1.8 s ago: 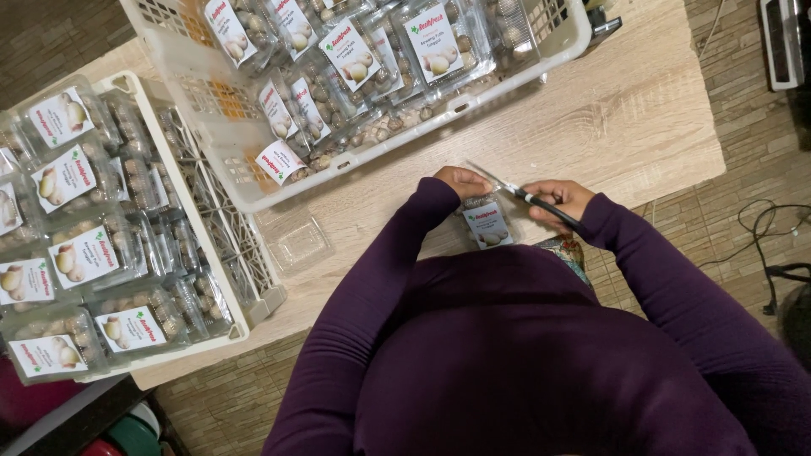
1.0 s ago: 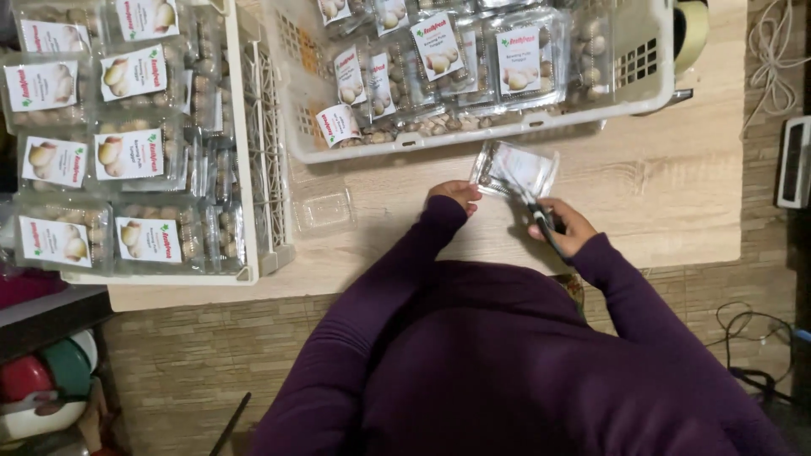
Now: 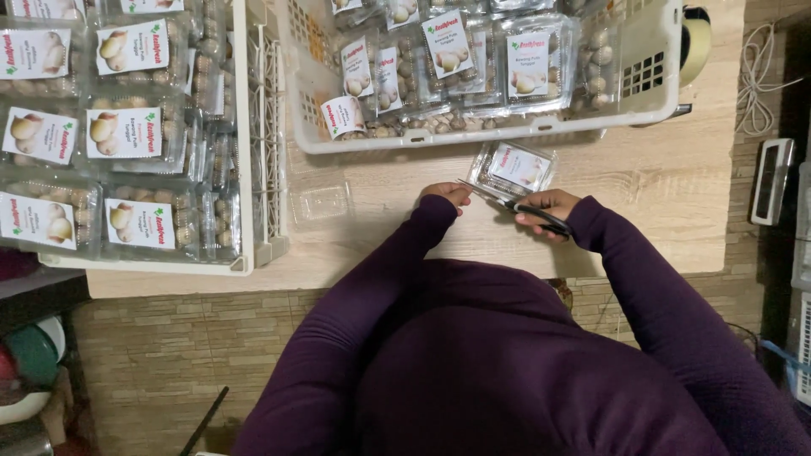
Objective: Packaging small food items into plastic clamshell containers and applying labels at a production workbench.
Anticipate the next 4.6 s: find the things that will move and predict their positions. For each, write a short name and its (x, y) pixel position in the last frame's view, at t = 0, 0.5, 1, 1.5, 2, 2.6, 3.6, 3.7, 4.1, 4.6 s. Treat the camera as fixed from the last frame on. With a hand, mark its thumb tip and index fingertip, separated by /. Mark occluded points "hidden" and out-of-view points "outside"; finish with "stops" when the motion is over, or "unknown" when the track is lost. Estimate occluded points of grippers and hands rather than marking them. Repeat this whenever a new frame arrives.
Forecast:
black-and-white scissors: (514, 206) (509, 202) (503, 200) (499, 202) (624, 223) (662, 181) (650, 182) stops
labeled clear garlic clamshell: (513, 170) (513, 170) (513, 170) (513, 170) (513, 170) (534, 191) (505, 187) stops
strip of clear tape: hidden hidden hidden hidden hidden hidden hidden hidden (640, 128) (626, 152)
left hand: (468, 194)/(468, 191) (469, 188)/(466, 186) (474, 189)/(465, 186) (473, 195)/(465, 193) (436, 189)/(429, 172) (541, 193)/(531, 164) (637, 130)/(637, 119) (641, 124)/(640, 114) (649, 128)/(637, 131) (626, 150)/(619, 149)
right hand: (514, 218)/(514, 217) (509, 215)/(507, 211) (503, 213)/(503, 208) (498, 218)/(500, 207) (613, 253)/(635, 225) (673, 188)/(683, 167) (671, 165)/(662, 160) (670, 171)/(660, 167) (651, 167)/(644, 164) (632, 174)/(627, 169)

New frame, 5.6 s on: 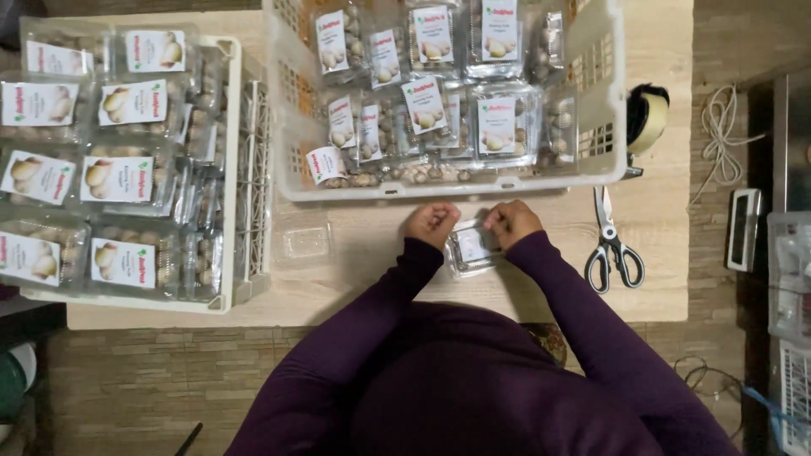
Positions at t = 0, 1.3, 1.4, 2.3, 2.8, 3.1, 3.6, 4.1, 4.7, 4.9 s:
strip of clear tape: (471, 218) (475, 233) (480, 244) (469, 199) (464, 200) (461, 193) stops
left hand: (458, 214)/(454, 210) (452, 223)/(446, 225) (464, 239)/(459, 240) (449, 205)/(449, 202) (444, 201)/(443, 196) (437, 190)/(434, 186) (444, 192)/(441, 188) (438, 192)/(428, 178) (439, 190)/(441, 190) (439, 190)/(439, 191)
right hand: (490, 222)/(490, 225) (499, 243)/(499, 242) (495, 252)/(495, 252) (491, 200)/(486, 197) (481, 207)/(484, 199) (478, 193)/(479, 190) (487, 188)/(484, 186) stops

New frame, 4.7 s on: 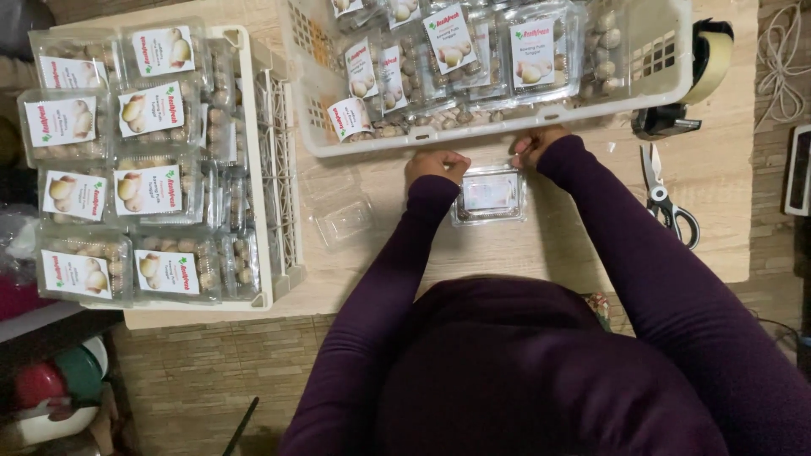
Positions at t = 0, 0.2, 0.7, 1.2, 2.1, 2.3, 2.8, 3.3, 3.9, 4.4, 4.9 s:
labeled clear garlic clamshell: (489, 194) (489, 194) (489, 194) (489, 194) (489, 194) (497, 191) (495, 198) (488, 223) (462, 250) (414, 248) outside
left hand: (462, 165)/(463, 163) (462, 164)/(461, 165) (457, 167)/(458, 166) (454, 169)/(458, 168) (460, 169)/(438, 163) (494, 206)/(485, 167) (492, 207)/(484, 170) (482, 195)/(481, 195) (462, 209)/(459, 209) (420, 216)/(401, 200) outside
right hand: (521, 158)/(515, 155) (515, 160)/(511, 152) (510, 167)/(505, 157) (509, 169)/(508, 163) (515, 156)/(517, 151) (495, 177)/(495, 166) (496, 184)/(493, 173) (503, 194)/(503, 196) (494, 200)/(501, 197) (472, 180)/(462, 177) (563, 196)/(550, 187)

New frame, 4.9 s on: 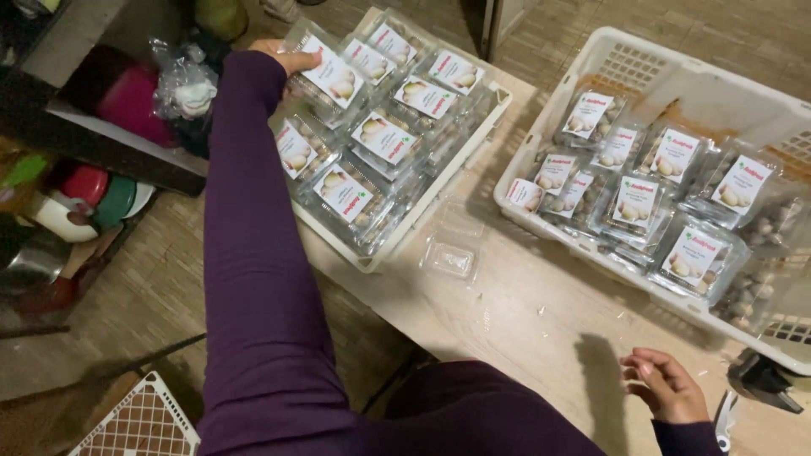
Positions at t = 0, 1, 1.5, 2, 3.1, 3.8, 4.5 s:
labeled clear garlic clamshell: (324, 72) (350, 71) (361, 71) stops
labeled clear garlic clamshell: (738, 185) (738, 185) (738, 185) (738, 185) (715, 192) (571, 337) (588, 325)
right hand: (643, 368)/(635, 354) (619, 335)/(616, 324) (647, 340)/(641, 330) (739, 231)/(749, 226) (753, 215)/(749, 219) (634, 378)/(640, 362) (558, 372)/(566, 370)

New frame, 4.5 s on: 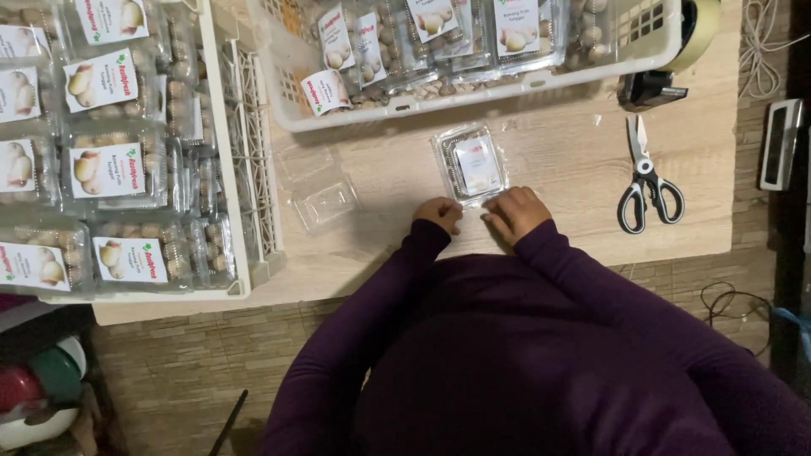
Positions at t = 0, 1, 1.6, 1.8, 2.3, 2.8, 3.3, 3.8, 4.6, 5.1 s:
labeled clear garlic clamshell: (470, 163) (470, 163) (470, 163) (474, 164) (489, 181) (478, 190) (479, 179) (481, 173) stops
left hand: (461, 209)/(459, 207) (464, 183)/(472, 187) (442, 170)/(436, 159) (439, 146)/(431, 136) (457, 156)/(463, 146) (442, 167)/(448, 156) (439, 174)/(435, 165) (474, 220)/(468, 215) (466, 217)/(466, 224) (466, 213)/(475, 222)
right hand: (487, 215)/(493, 207) (485, 211)/(479, 198) (548, 178)/(547, 184) (583, 174)/(591, 160) (521, 144)/(506, 140) (515, 175)/(509, 170) (513, 179)/(510, 175) (514, 204)/(514, 201) (500, 210)/(503, 204) (509, 199)/(511, 189)

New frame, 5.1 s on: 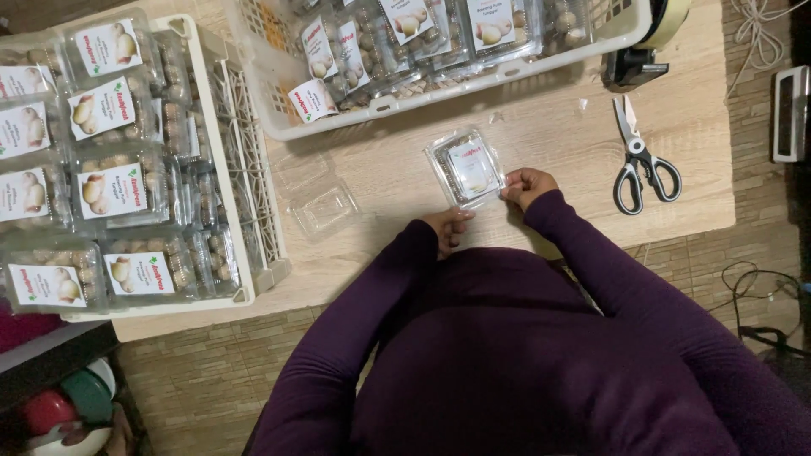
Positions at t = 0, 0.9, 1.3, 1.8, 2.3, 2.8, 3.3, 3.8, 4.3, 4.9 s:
labeled clear garlic clamshell: (466, 168) (466, 166) (465, 159) (466, 150) (474, 143) stops
left hand: (462, 208)/(472, 217) (452, 194)/(472, 215) (455, 189)/(464, 209) (462, 190)/(464, 200) (463, 191)/(462, 185) (459, 190)/(452, 189) (456, 190)/(444, 187) (436, 175)/(431, 175) (441, 176)/(439, 180) (481, 177)/(476, 183)
right hand: (504, 191)/(505, 181) (464, 207)/(472, 210) (464, 203)/(472, 204) (472, 189)/(476, 186) (473, 180)/(477, 176) (473, 181)/(477, 177) (471, 185)/(474, 182) (504, 176)/(498, 173) (479, 190)/(485, 188) (495, 177)/(502, 180)

